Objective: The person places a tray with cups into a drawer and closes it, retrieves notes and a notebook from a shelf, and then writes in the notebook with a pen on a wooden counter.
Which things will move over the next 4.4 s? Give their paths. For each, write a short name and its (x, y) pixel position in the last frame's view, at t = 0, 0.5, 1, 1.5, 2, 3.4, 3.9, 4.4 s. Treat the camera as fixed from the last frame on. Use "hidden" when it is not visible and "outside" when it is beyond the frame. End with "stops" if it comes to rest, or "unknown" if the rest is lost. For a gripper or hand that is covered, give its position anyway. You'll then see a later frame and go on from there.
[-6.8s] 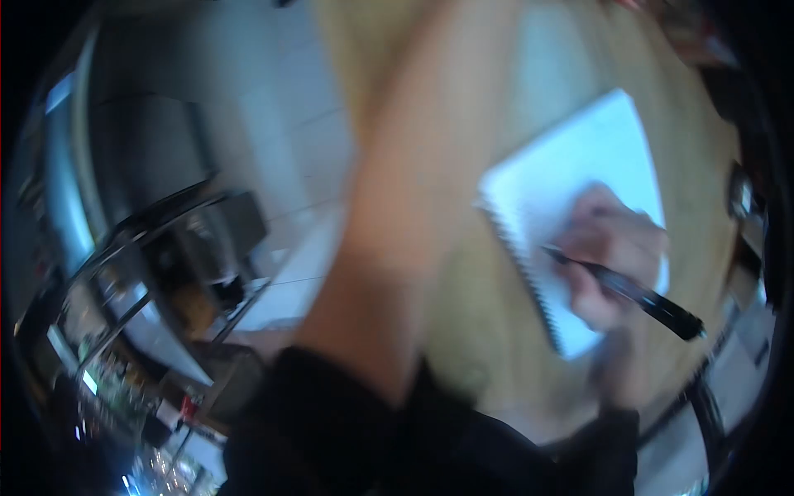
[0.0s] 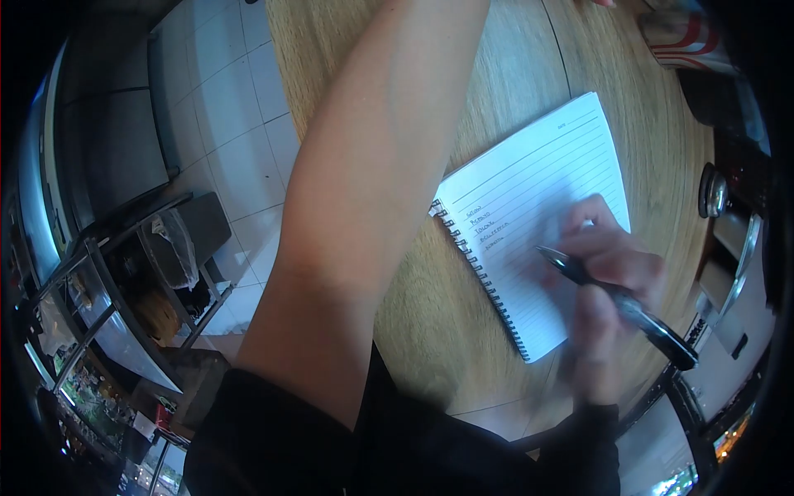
black and clear pen: (620, 301) (607, 281) (595, 262) (593, 265) (592, 265) (663, 230) (662, 234) (650, 239)

